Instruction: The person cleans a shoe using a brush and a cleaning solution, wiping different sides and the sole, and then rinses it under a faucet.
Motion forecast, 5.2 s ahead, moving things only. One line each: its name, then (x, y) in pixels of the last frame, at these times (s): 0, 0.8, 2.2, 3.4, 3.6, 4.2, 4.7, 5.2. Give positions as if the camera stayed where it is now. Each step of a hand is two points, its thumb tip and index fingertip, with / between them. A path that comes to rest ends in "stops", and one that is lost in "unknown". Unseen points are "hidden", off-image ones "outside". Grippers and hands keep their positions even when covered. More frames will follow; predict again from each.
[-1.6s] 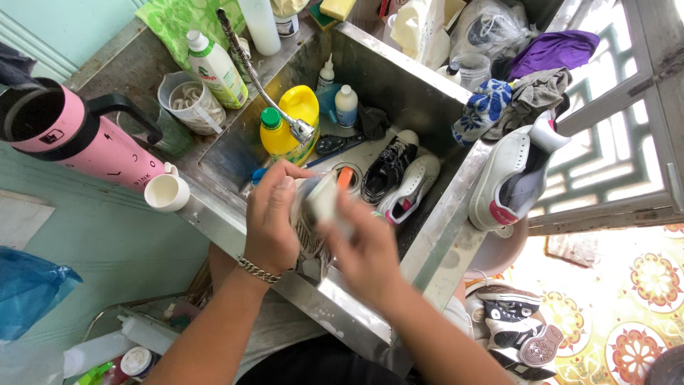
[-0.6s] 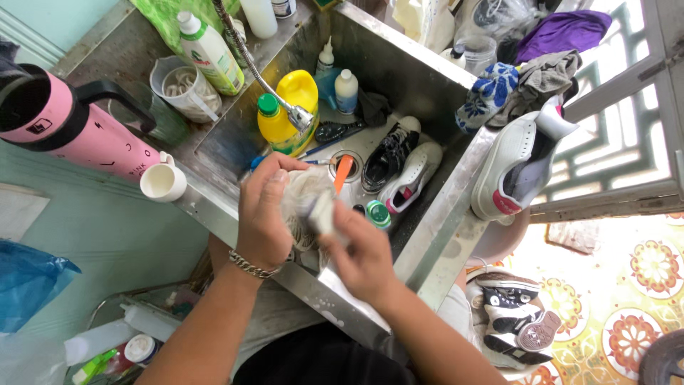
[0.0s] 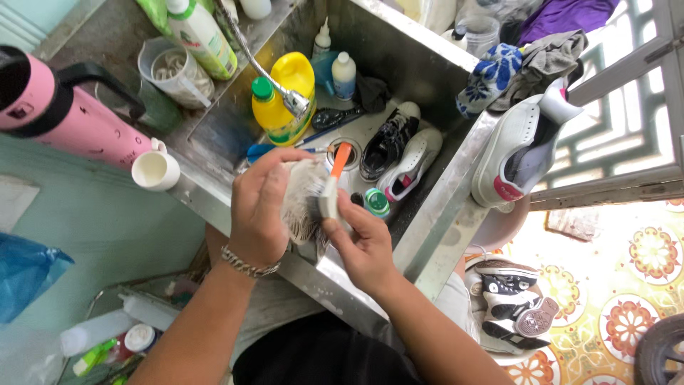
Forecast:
white scrub brush with gray bristles: (327, 200) (339, 214) (330, 215) (302, 220) (314, 239) (307, 238) (298, 236) (311, 233)
left hand: (280, 165)/(309, 161) (298, 182)/(316, 176) (280, 176)/(301, 170) (270, 167)/(300, 168) (267, 163)/(301, 166) (262, 166)/(290, 164) (267, 169)/(295, 166) (297, 177)/(287, 156)
right hand: (328, 224)/(331, 195) (336, 234)/(343, 204) (328, 237)/(337, 204) (315, 250)/(320, 219) (312, 256)/(317, 220) (309, 256)/(312, 227) (299, 250)/(309, 222) (319, 259)/(325, 231)

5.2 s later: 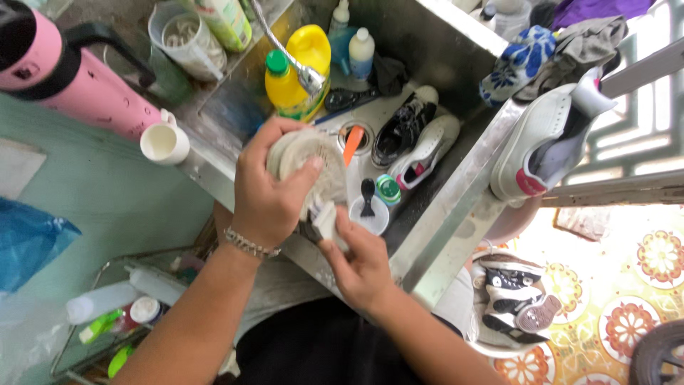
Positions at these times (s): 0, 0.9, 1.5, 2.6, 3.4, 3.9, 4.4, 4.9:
white sneaker with maroon trim: (316, 176) (319, 189) (286, 215) (283, 262) (288, 254) (290, 256) (291, 259) (296, 256)
white scrub brush with gray bristles: (324, 220) (351, 200) (345, 212) (319, 196) (332, 174) (321, 210) (329, 213) (349, 192)
left hand: (317, 160)/(307, 137) (312, 166)/(299, 144) (268, 219)/(244, 193) (276, 304)/(256, 247) (274, 305)/(255, 252) (281, 306)/(259, 250) (284, 306)/(264, 252) (285, 303)/(269, 246)
right hand: (330, 247)/(339, 219) (349, 223)/(350, 207) (344, 225)/(339, 223) (333, 223)/(326, 184) (343, 191)/(338, 163) (340, 229)/(328, 198) (349, 235)/(339, 213) (356, 208)/(352, 178)

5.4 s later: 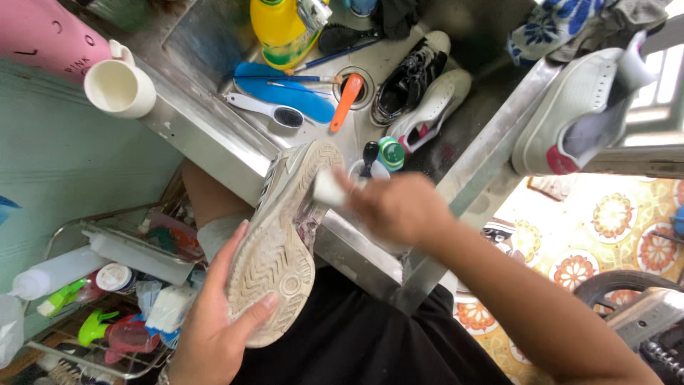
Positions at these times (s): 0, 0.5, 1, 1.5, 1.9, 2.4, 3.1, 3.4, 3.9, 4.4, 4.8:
white sneaker with maroon trim: (282, 241) (278, 243) (278, 238) (281, 238) (276, 234) (280, 233) (275, 228) (272, 229) (272, 223) stops
white scrub brush with gray bristles: (328, 189) (306, 231) (308, 204) (352, 166) (321, 185) (339, 152) (298, 157) (288, 165) (316, 132) (275, 195) (306, 142)
left hand: (272, 296)/(249, 229) (273, 301)/(246, 229) (277, 293)/(248, 224) (273, 296)/(247, 225) (269, 295)/(242, 223) (272, 296)/(246, 222) (276, 293)/(248, 216) (271, 291)/(242, 214) (264, 287)/(242, 211) (265, 279)/(240, 201) (265, 281)/(239, 202)
right hand: (350, 207)/(331, 172) (331, 256)/(310, 214) (332, 222)/(312, 189) (361, 185)/(356, 148) (338, 209)/(329, 170) (345, 173)/(351, 166) (315, 189)/(313, 146) (313, 199)/(304, 151) (323, 156)/(319, 116) (301, 220)/(281, 174) (318, 166)/(309, 122)

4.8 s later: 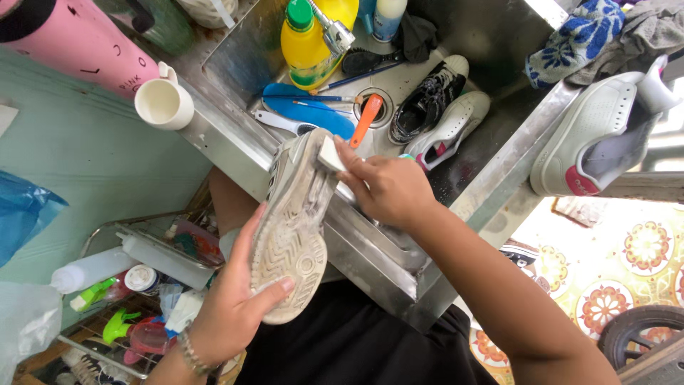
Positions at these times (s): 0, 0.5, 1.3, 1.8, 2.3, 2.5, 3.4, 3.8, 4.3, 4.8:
white sneaker with maroon trim: (295, 227) (294, 214) (301, 211) (302, 221) (312, 252) (320, 256) (325, 254) (323, 211) (327, 213) (330, 211)
white scrub brush with gray bristles: (330, 155) (293, 228) (292, 250) (314, 191) (368, 183) (345, 194) (384, 172) (401, 173) stops
left hand: (288, 282)/(268, 208) (289, 279)/(263, 206) (302, 273)/(265, 197) (301, 272)/(274, 198) (308, 291)/(297, 212) (312, 295)/(306, 216) (313, 296)/(317, 214) (256, 266)/(291, 224) (276, 274)/(293, 235) (323, 270)/(305, 210)
right hand: (340, 178)/(334, 137) (318, 244)/(299, 207) (332, 263)/(297, 232) (330, 213)/(318, 172) (351, 218)/(356, 169) (333, 247)/(334, 188) (352, 228)/(357, 185) (411, 194)/(416, 173) (335, 196)/(328, 195) (433, 200)/(411, 168)

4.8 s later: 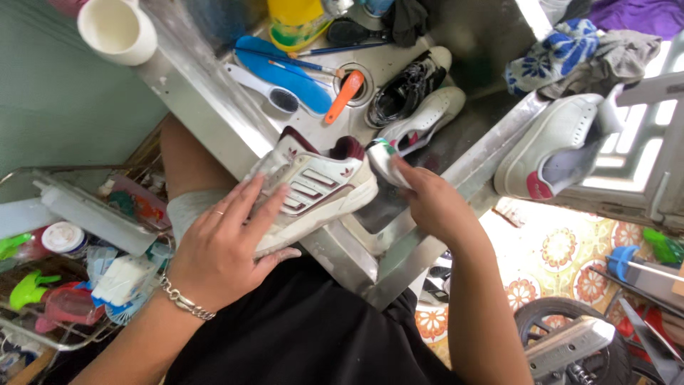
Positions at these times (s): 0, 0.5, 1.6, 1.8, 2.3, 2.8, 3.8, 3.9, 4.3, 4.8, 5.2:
white sneaker with maroon trim: (310, 190) (321, 176) (317, 176) (319, 174) (322, 170) (320, 170) (326, 181) (326, 184) (326, 181) (329, 188) (304, 188)
white scrub brush with gray bristles: (386, 164) (362, 179) (382, 163) (364, 179) (332, 221) (340, 200) (354, 203) (389, 176) (376, 172) (403, 176) (385, 206)
left hand: (292, 253)/(283, 185) (330, 233)/(329, 174) (325, 238)/(313, 175) (320, 236)/(312, 173) (312, 238)/(313, 172) (311, 227)/(313, 171) (298, 233)/(320, 184) (297, 237)/(323, 187) (298, 239)/(325, 185) (278, 237)/(321, 194) (346, 237)/(362, 185)
right hand: (410, 195)/(394, 159) (370, 215)/(370, 182) (376, 199)/(377, 181) (368, 211)/(367, 177) (349, 238)/(344, 204) (357, 227)/(351, 198) (373, 225)/(372, 192) (387, 208)/(389, 177) (382, 207)/(386, 175) (400, 212)/(400, 187) (392, 234)/(387, 225)

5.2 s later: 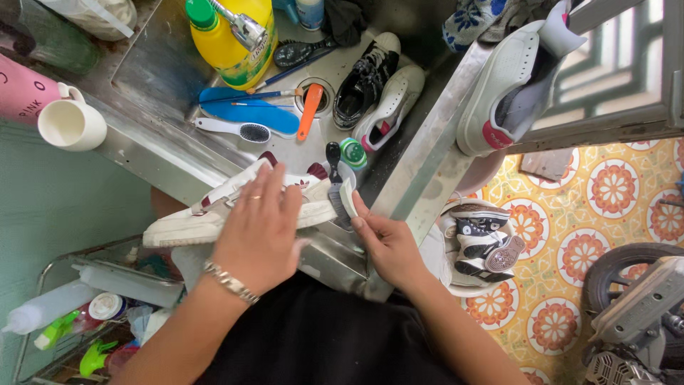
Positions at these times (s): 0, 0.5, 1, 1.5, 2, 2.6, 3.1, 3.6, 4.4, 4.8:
white sneaker with maroon trim: (240, 209) (275, 204) (284, 196) (290, 193) (295, 191) (319, 179) (310, 181) (319, 177) (250, 206) (259, 214)
white scrub brush with gray bristles: (344, 199) (371, 226) (385, 228) (364, 239) (395, 220) (360, 211) (365, 204) (350, 225) (273, 271) (302, 225)
left hand: (301, 240)/(293, 189) (347, 236)/(358, 169) (363, 232)/(368, 165) (377, 227)/(369, 161) (370, 224)/(365, 161) (351, 210)/(313, 162) (343, 208)/(295, 174) (355, 209)/(306, 175) (275, 265)/(216, 228) (277, 257)/(226, 225)
right hand: (356, 223)/(355, 216) (384, 247)/(379, 213) (400, 248)/(389, 221) (393, 253)/(381, 226) (405, 240)/(397, 211) (378, 239)/(374, 201) (379, 233)/(376, 196) (373, 246)/(368, 207) (307, 287)/(284, 256) (316, 262)/(301, 225)

